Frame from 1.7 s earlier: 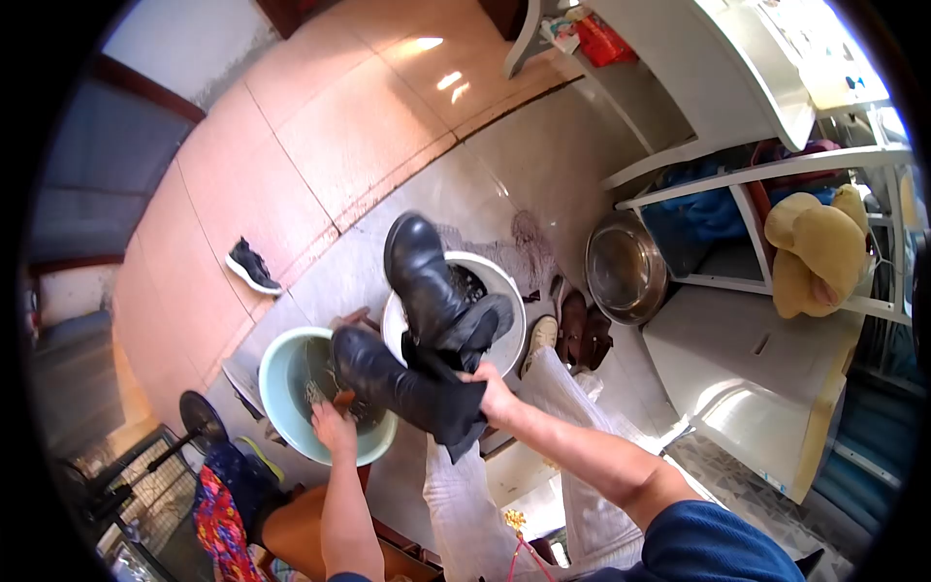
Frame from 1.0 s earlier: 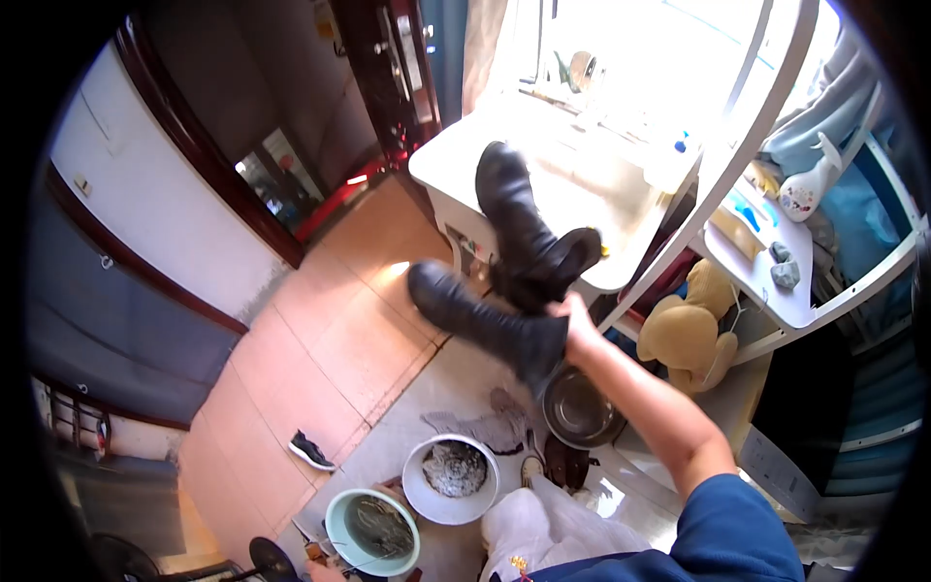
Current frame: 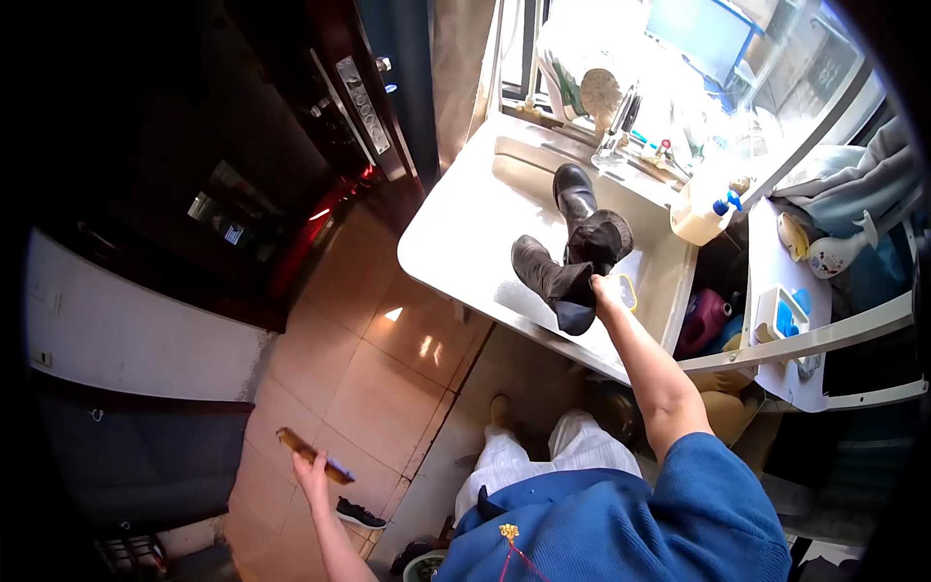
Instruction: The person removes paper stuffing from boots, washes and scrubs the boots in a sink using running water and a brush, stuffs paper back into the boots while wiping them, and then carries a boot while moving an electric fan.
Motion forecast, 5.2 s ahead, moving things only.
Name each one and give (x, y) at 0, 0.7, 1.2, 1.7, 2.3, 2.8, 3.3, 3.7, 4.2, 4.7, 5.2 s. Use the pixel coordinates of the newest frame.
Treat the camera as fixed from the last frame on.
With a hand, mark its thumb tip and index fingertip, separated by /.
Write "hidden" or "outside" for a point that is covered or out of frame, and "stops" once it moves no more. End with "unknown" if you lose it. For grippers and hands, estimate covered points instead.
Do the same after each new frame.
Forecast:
black leather ankle boot: (553, 282) (561, 278) (549, 257) (500, 207) (510, 171) (510, 179) (494, 184) (494, 190) (492, 197) (503, 204) (500, 201)
black leather ankle boot: (588, 221) (601, 234) (591, 223) (544, 248) (563, 209) stops
wooden-handled scrub brush: (316, 455) (470, 242) (504, 245) stops
crumpled white paper: hidden hidden hidden hidden (506, 181) (528, 192) (550, 205) (569, 217) (660, 282) (682, 287) (685, 267)
left hand: (322, 452)/(310, 449) (485, 238)/(467, 230) (525, 243)/(545, 257) (468, 190)/(502, 197) (508, 156)/(519, 157) (478, 157)/(496, 166) (464, 158)/(477, 169) (466, 164)/(482, 177) (467, 168)/(479, 182) (481, 176)/(494, 190) (483, 174)/(496, 192)
right hand: (589, 277)/(588, 281) (599, 278)/(596, 271) (586, 249)/(577, 252) (561, 270)/(567, 278) (578, 225)/(584, 225) (526, 176)/(527, 169) (531, 182)/(537, 182) (612, 241)/(608, 236) (705, 305)/(693, 292) (714, 304)/(708, 296) (689, 271)/(693, 277)

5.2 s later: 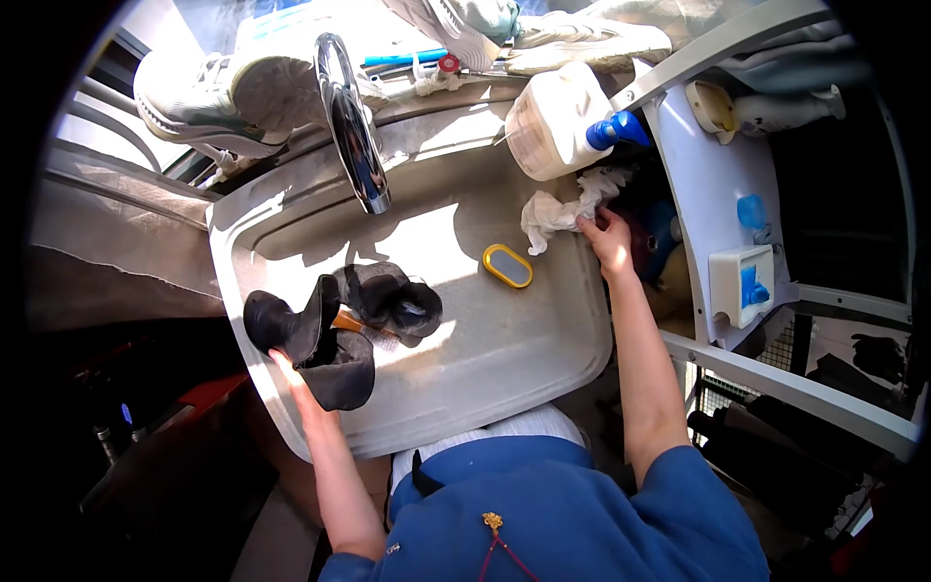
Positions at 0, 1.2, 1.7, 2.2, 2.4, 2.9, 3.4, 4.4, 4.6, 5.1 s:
black leather ankle boot: (310, 342) (302, 368) (296, 372) (303, 357) (304, 359) (303, 353) (304, 357) (345, 356) (343, 358) (335, 357)
crumpled white paper: (570, 207) (426, 234) (441, 228) (444, 224) (490, 202) (539, 271) (560, 356) (589, 356) (584, 355) (592, 363)
left hand: (268, 349)/(295, 327) (281, 363)/(295, 335) (294, 363)/(308, 338) (301, 361)/(316, 334) (297, 360)/(319, 340) (311, 351)/(331, 334) (324, 351)/(344, 335) (319, 356)/(322, 353) (316, 361)/(320, 365) (389, 325)/(384, 314)
right hand: (580, 214)/(585, 206) (474, 272)/(468, 251) (480, 250)/(473, 227) (480, 229)/(480, 213) (516, 220)/(519, 201) (581, 276)/(572, 252) (600, 371)/(586, 356) (609, 384)/(614, 359) (606, 388)/(617, 354) (612, 381)/(616, 378)

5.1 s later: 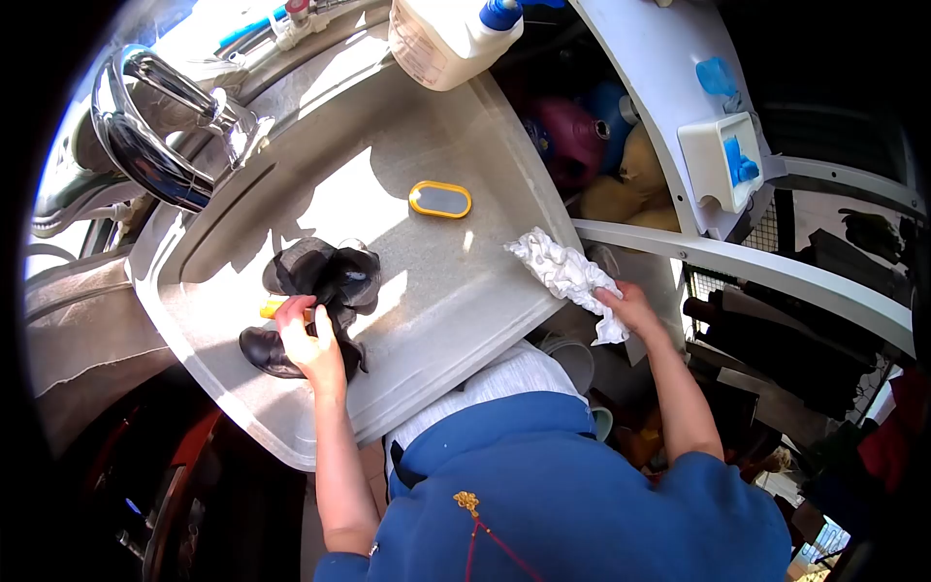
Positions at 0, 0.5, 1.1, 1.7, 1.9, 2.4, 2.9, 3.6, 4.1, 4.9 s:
black leather ankle boot: (323, 275) (323, 275) (323, 275) (316, 268) (321, 265) (322, 292) (364, 291) (360, 329) (361, 322) (324, 326)
crumpled white paper: (567, 278) (572, 282) (561, 272) (549, 282) stops
left hand: (323, 308)/(313, 299) (508, 268)/(516, 256) (493, 276)/(501, 245) (316, 278)/(272, 269) (323, 278)/(300, 273) (370, 306)/(357, 292) (217, 363)/(175, 332) (227, 351)/(265, 320) (217, 370)/(271, 297) (205, 370)/(225, 298)
right hand: (595, 294)/(598, 288) (607, 282)/(607, 268) (614, 264)/(620, 247) (349, 290)/(333, 274) (340, 278)/(332, 276) (364, 289)/(357, 289) (352, 291)/(328, 283) (307, 359)/(284, 328) (331, 309)/(314, 301) (410, 346)/(397, 333)

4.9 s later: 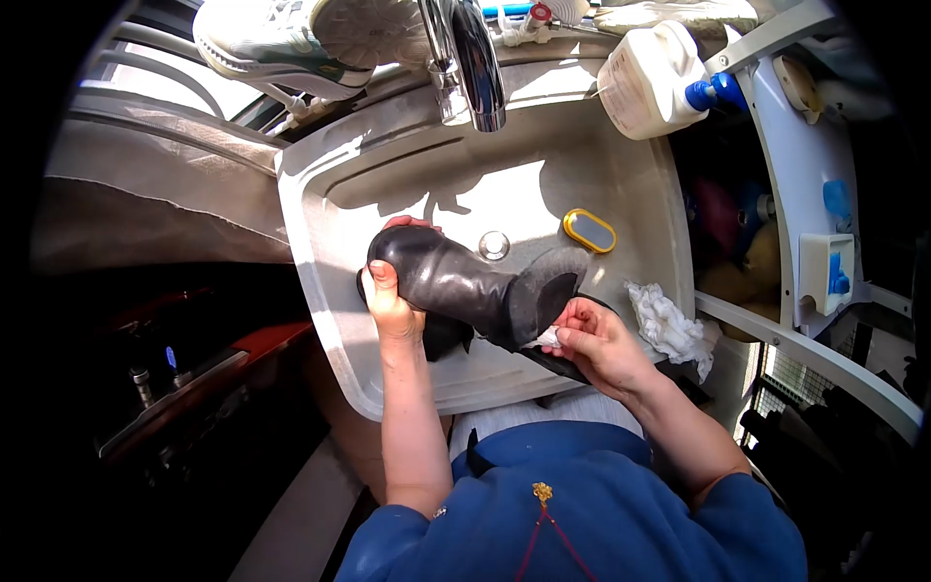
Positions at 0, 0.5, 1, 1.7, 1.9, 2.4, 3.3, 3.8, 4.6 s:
black leather ankle boot: (477, 288) (455, 290) (480, 295) (460, 283) (468, 281) (488, 270) (626, 292) (571, 263) (459, 258)
crumpled white paper: (548, 338) (612, 287) (729, 223) (804, 143) stops
left hand: (371, 265)/(409, 220) (332, 259)/(373, 244) (363, 251)/(406, 245) (376, 243)/(423, 223) (390, 240)/(435, 221) (390, 234)/(427, 217) (613, 346)/(607, 251) (564, 326)/(514, 252) (393, 257)/(445, 231)
right hand: (556, 332)/(546, 318) (655, 305)/(638, 285) (746, 270)/(740, 250) (800, 194)/(813, 186) (808, 217)/(819, 196) (639, 275)/(628, 235) (614, 253)/(580, 241) (579, 237)/(555, 231) (504, 146)/(495, 127)

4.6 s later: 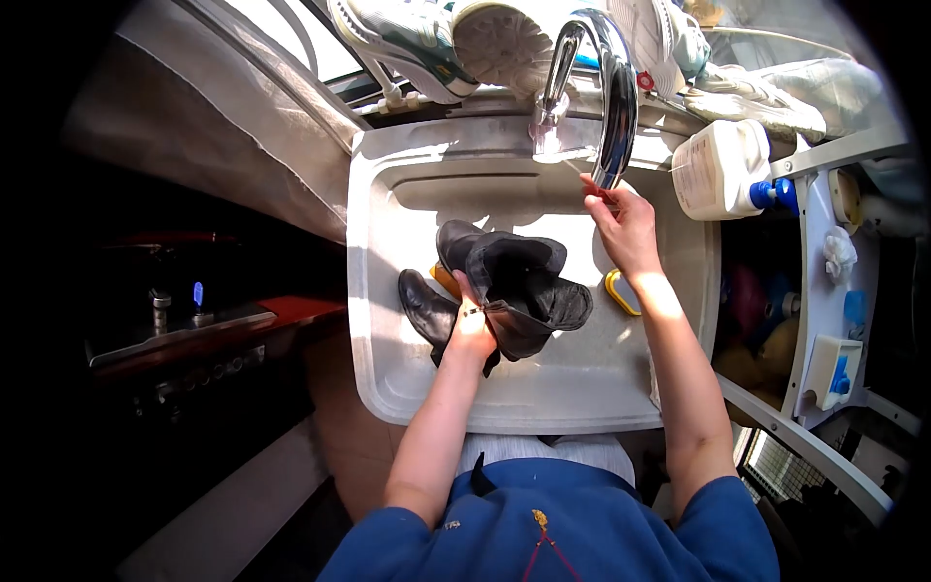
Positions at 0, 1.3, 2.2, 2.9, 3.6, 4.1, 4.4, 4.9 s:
black leather ankle boot: (512, 287) (514, 268) (525, 253) (523, 247) (531, 235) (537, 252) (539, 249) (541, 257)
wooden-handled scrub brush: (444, 278) (444, 278) (444, 278) (444, 278) (444, 278) (454, 270) (464, 262) (649, 305)
left hand: (452, 268)/(505, 258) (457, 244)/(500, 237) (470, 237)/(505, 222) (474, 256)/(494, 221) (470, 223)/(507, 204) (470, 246)/(510, 235) (478, 244)/(513, 238) (492, 242)/(542, 239)
right hand: (588, 197)/(585, 177) (580, 253)/(587, 247) (593, 202)/(582, 165) (620, 308)/(623, 276) (580, 312)/(576, 300) (496, 271)/(502, 261) (494, 265)/(502, 256) (627, 321)/(625, 310)

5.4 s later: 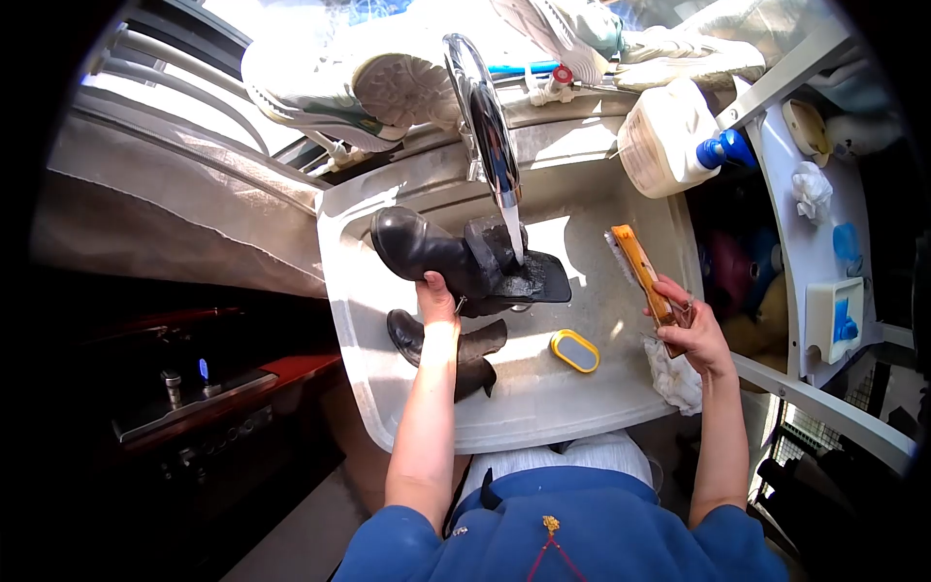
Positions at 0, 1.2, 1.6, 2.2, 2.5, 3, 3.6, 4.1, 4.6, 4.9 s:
black leather ankle boot: (465, 265) (443, 270) (462, 276) (459, 278) (449, 267) (481, 258) (440, 259) (409, 271) (445, 264) (457, 259)
wooden-handled scrub brush: (643, 279) (599, 291) (537, 284) (503, 287) (502, 275) (510, 276) (520, 277) (592, 260) (585, 284) (552, 280)
left hand: (429, 276)/(431, 246) (387, 269)/(420, 247) (412, 266)/(444, 255) (422, 271)/(463, 257) (414, 265)/(443, 252) (446, 261)/(463, 251) (419, 271)/(405, 247) (373, 282)/(375, 262) (425, 275)/(403, 250) (433, 265)/(412, 243)
right hand: (662, 335)/(655, 286) (624, 336)/(606, 301) (540, 308)/(529, 273) (519, 310)/(525, 304) (524, 298)/(519, 280) (512, 260)/(521, 252) (538, 304)/(522, 289) (629, 293)/(613, 268) (615, 309)/(592, 288) (560, 306)/(539, 281)

